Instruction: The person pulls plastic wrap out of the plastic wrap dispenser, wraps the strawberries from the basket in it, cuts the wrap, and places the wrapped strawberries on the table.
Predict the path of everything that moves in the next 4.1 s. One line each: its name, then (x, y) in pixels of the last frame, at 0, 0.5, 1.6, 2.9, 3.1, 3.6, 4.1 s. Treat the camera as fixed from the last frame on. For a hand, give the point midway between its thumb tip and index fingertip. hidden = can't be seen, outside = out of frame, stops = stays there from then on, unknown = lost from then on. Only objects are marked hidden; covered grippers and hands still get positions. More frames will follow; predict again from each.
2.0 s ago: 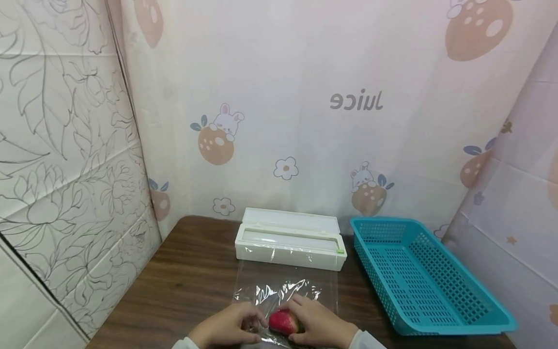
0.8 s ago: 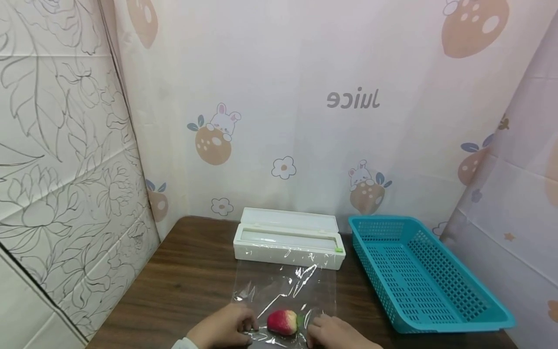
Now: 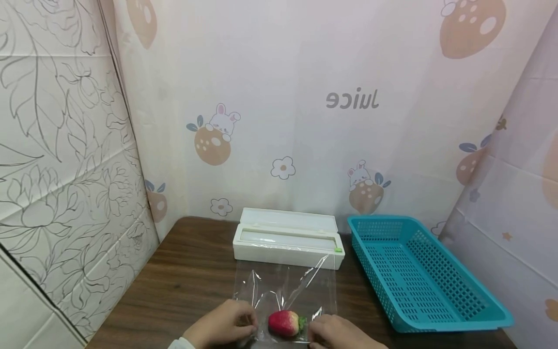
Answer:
red strawberry: (284, 323) (284, 323) (285, 320) (286, 313) (285, 310) stops
sheet of clear plastic wrap: (284, 299) (284, 295) (284, 293) (285, 287) (285, 286) stops
left hand: (263, 333) (264, 326) (297, 328) (294, 313) (295, 310) (292, 308) (291, 304)
right hand: outside (317, 333) (311, 327) (306, 317) (297, 326) (296, 318) (295, 311)

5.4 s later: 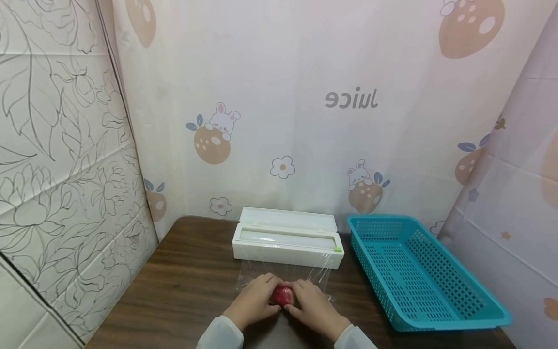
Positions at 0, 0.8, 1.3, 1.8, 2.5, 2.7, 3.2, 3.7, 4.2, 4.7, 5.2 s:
red strawberry: (282, 296) (282, 290) (283, 286) (284, 282) stops
left hand: (290, 299) (292, 293) (291, 288) (291, 285) (289, 283) (288, 281) (288, 278) (267, 255) (247, 237) stops
right hand: (294, 299) (295, 294) (296, 292) (296, 283) (296, 282) (294, 284) (295, 281) stops

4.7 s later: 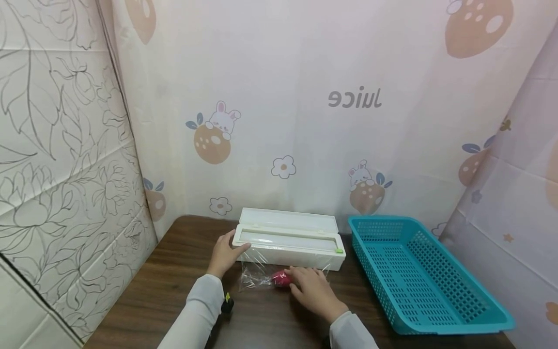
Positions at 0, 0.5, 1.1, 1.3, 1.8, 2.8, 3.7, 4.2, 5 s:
green slide cutter: (339, 251) (339, 251) (339, 251) (339, 251) (339, 251) (338, 250) (338, 250) (334, 249) (325, 249)
right hand: (296, 281) (296, 281) (301, 281) (313, 269) (335, 251) (339, 255) (341, 255) (338, 255) (334, 253)

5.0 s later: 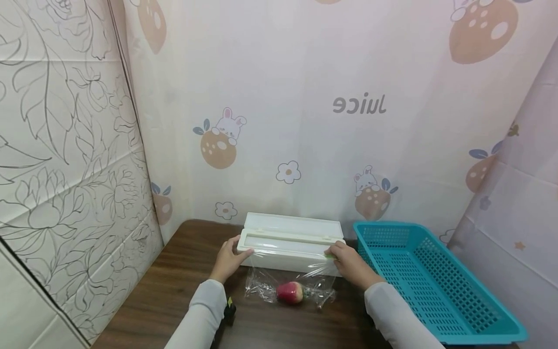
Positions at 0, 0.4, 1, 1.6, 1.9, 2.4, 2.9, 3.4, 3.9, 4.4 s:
green slide cutter: (330, 254) (330, 255) (327, 254) (324, 253) (320, 253) (317, 253) (314, 252) (310, 252) (306, 252) (302, 252)
right hand: (339, 259) (333, 259) (332, 259) (329, 259) (327, 258) (324, 257) (321, 255) (316, 254) (313, 253) (309, 253)

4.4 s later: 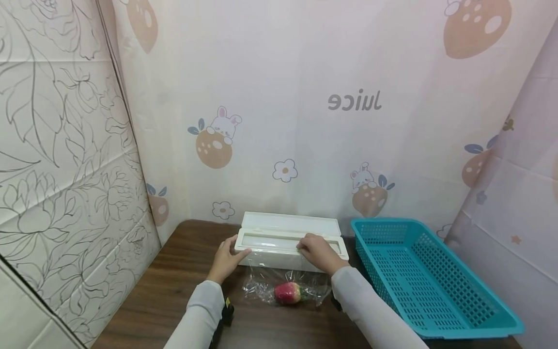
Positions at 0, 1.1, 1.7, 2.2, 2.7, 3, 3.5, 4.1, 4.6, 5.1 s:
green slide cutter: (300, 250) (294, 250) (291, 249) (287, 249) (285, 249) (282, 249) (279, 248) (272, 248) (269, 247) (267, 247)
right hand: (307, 252) (300, 253) (298, 254) (294, 253) (291, 250) (289, 250) (285, 250) (278, 250) (276, 249) (273, 251)

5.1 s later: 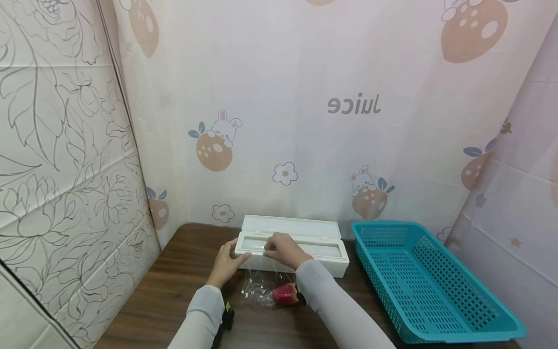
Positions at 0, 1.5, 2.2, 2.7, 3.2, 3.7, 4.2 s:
green slide cutter: (267, 250) (258, 249) (245, 249) (243, 249) stops
right hand: (273, 254) (265, 251) (252, 250) (250, 249) (247, 248) (247, 251) (266, 251)

